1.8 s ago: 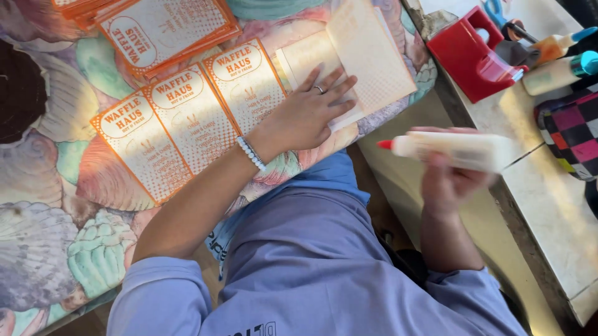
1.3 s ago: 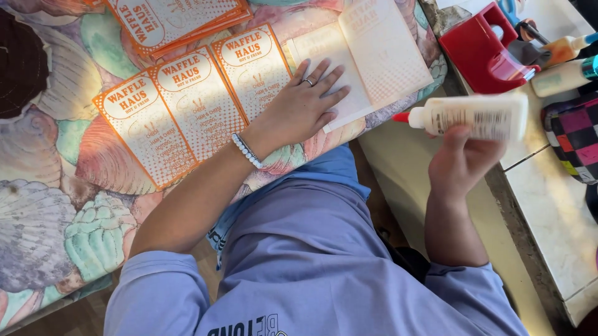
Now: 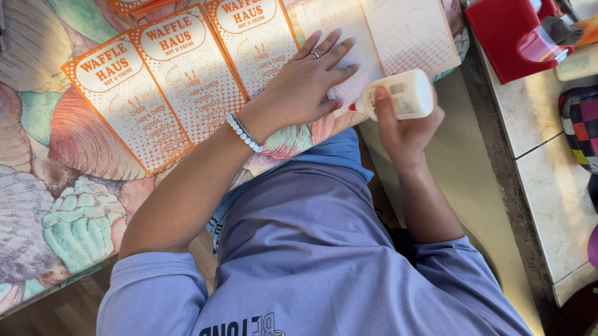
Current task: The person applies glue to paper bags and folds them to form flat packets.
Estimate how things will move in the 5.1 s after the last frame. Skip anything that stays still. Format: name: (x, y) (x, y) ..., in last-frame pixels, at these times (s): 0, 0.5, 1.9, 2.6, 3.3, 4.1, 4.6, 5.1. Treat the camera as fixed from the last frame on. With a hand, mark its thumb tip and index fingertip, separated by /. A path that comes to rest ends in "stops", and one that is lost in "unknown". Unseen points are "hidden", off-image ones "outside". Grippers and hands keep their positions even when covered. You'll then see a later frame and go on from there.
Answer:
white glue bottle with red tip: (396, 97) (408, 93) (423, 94) (529, 113) (555, 138) (374, 120) (383, 117) (392, 111)
orange and white Waffle Haus paper bag: (378, 42) (378, 43) (380, 49) (385, 53) (399, 44) (358, 66) stops
left hand: (337, 105)/(356, 69) (339, 104)/(357, 68) (340, 104)/(357, 68) (360, 76)/(369, 36) (356, 30)/(376, 27) (324, 120)/(323, 77) (321, 119)/(324, 74) (320, 120)/(324, 72)
right hand: (378, 88)/(388, 89) (396, 81)/(414, 81) (410, 81)/(433, 78) (530, 105)/(569, 101) (567, 129)/(594, 121) (359, 115)/(379, 100) (368, 108)/(387, 99) (377, 103)/(395, 93)

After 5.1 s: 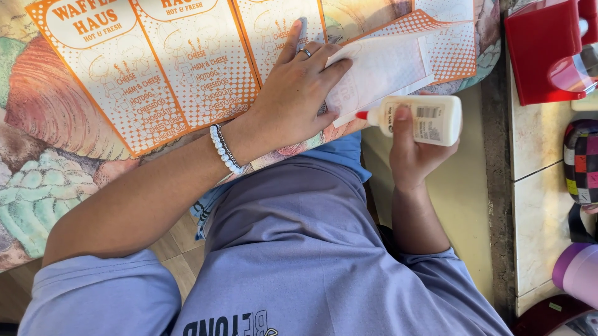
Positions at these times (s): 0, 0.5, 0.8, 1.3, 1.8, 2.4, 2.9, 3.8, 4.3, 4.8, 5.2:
white glue bottle with red tip: (417, 119) (440, 107) (431, 110) (440, 101) (481, 87) (480, 92) (480, 93) (572, 142) (580, 144) (578, 154) (578, 154)
orange and white Waffle Haus paper bag: (385, 65) (386, 70) (385, 68) (384, 67) (383, 66) (384, 65) (386, 69) (399, 74) (408, 78) (395, 87) (419, 125)
left hand: (334, 114)/(349, 61) (334, 112)/(350, 60) (335, 113)/(350, 58) (335, 112)/(350, 57) (334, 110)/(350, 56) (336, 110)/(352, 55) (336, 111)/(352, 55) (348, 127)/(363, 106) (372, 107)/(390, 77) (380, 64)/(400, 36) (408, 120)/(397, 104)
right hand: (402, 107)/(423, 99) (427, 96)/(449, 88) (421, 99)/(452, 104) (429, 93)/(469, 106) (472, 72)/(498, 75) (475, 76)/(498, 74) (475, 75)/(504, 74) (571, 127)/outside (569, 132)/outside (445, 103)/(496, 85) (453, 100)/(581, 81)

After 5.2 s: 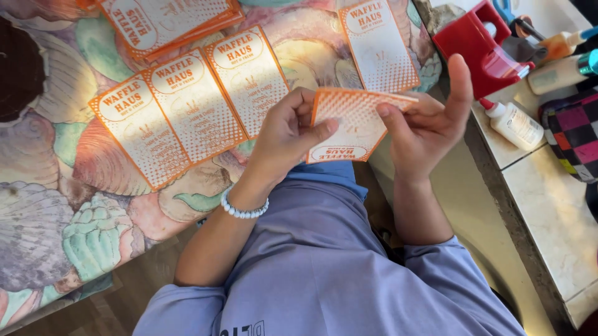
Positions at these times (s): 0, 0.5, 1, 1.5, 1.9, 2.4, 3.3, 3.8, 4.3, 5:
orange and white Waffle Haus paper bag: (350, 123) (345, 114) (338, 127) (297, 112) (303, 110) (319, 137) (321, 125) (323, 121) (332, 131) (318, 150)
left hand: (336, 119)/(326, 110) (313, 104)/(312, 97) (301, 110)/(301, 108) (286, 115)/(291, 112) (253, 106)/(252, 110) (290, 126)/(287, 125) (248, 118)/(249, 114) (274, 131)/(262, 110) (283, 121)/(282, 118) (306, 179)/(306, 146)
right hand: (379, 101)/(459, 64) (388, 102)/(487, 66) (383, 103)/(469, 58) (301, 115)/(307, 102) (360, 128)/(385, 51) (340, 136)/(347, 105) (375, 92)/(438, 36) (373, 90)/(429, 36) (373, 90)/(415, 39) (317, 139)/(314, 122)

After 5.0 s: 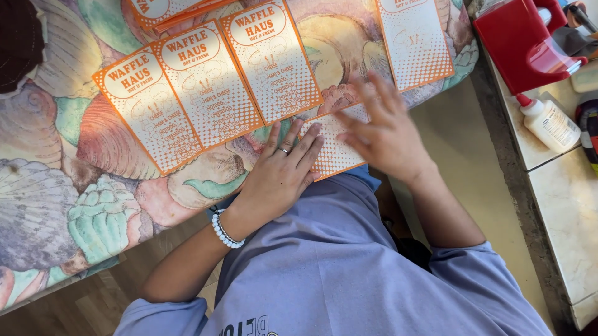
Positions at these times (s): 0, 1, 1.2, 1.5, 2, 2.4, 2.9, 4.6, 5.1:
orange and white Waffle Haus paper bag: (336, 143) (349, 135) (350, 134) (361, 139) (420, 44) (422, 49) outside (425, 10) (425, 10)
thin pile of Waffle Haus paper bags: (414, 39) (414, 39) (414, 39) (414, 39) (414, 39) outside outside hidden hidden
left hand: (323, 174)/(324, 138) (319, 179)/(317, 132) (325, 177)/(321, 129) (348, 187)/(339, 138) (402, 74)/(369, 36) (404, 34)/outside (418, 12)/outside outside outside
right hand: (337, 132)/(335, 113) (402, 109)/(393, 89) (432, 137)/(444, 112) (376, 154)/(388, 137) (450, 29)/(466, 27) (424, 23)/outside (440, 18)/outside unknown

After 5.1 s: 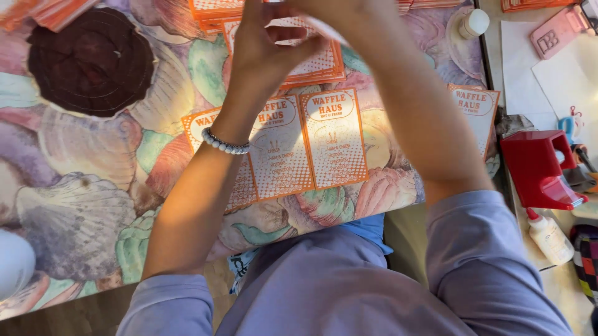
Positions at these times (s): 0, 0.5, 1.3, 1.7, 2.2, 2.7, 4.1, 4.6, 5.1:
small bunch of Waffle Haus paper bags: (313, 21) (284, 51) (288, 29) (295, 46) (286, 57) (282, 55) (294, 58) stops
small white plastic bottle: (473, 24) (473, 24) (473, 24) (473, 24) (473, 24) (473, 24) hidden (296, 50) (305, 55)
left hand: (322, 42)/(289, 1) (247, 62)/(232, 19) (253, 39)/(223, 14) (236, 48)/(242, 41) (258, 47)/(255, 62) (232, 48)/(220, 36) (271, 91)/(257, 52) (284, 93)/(262, 52) (321, 151)/(330, 120)

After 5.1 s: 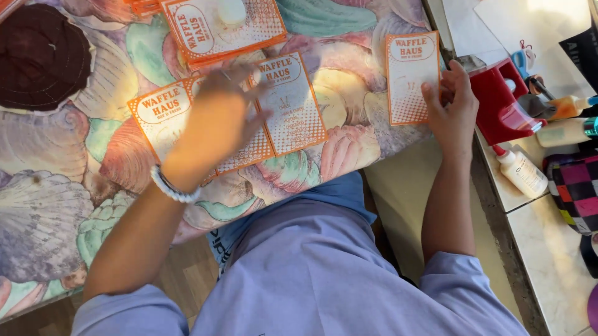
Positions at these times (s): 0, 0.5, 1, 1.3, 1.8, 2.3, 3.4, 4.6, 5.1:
white glue bottle with red tip: (522, 173) (522, 173) (522, 173) (522, 173) (522, 173) (522, 173) (523, 168) hidden (334, 140)
orange and white Waffle Haus paper bag: (290, 103) (304, 95) (305, 93) (304, 97) (307, 91) (307, 93) (316, 97) (321, 96) (322, 95)
left hand: (268, 110)/(269, 77) (309, 140)/(311, 109) (271, 106)/(271, 88) (292, 131)/(291, 118) (296, 130)/(301, 118) (280, 111)/(283, 114) (287, 129)/(310, 115) (298, 142)/(300, 102) (298, 150)/(299, 103)
right hand: (428, 85)/(453, 65) (319, 125)/(342, 112) (307, 131)/(314, 119) (327, 119)/(347, 103) (339, 113)/(346, 108) (296, 168)/(306, 122) (542, 156)/(519, 178) unknown

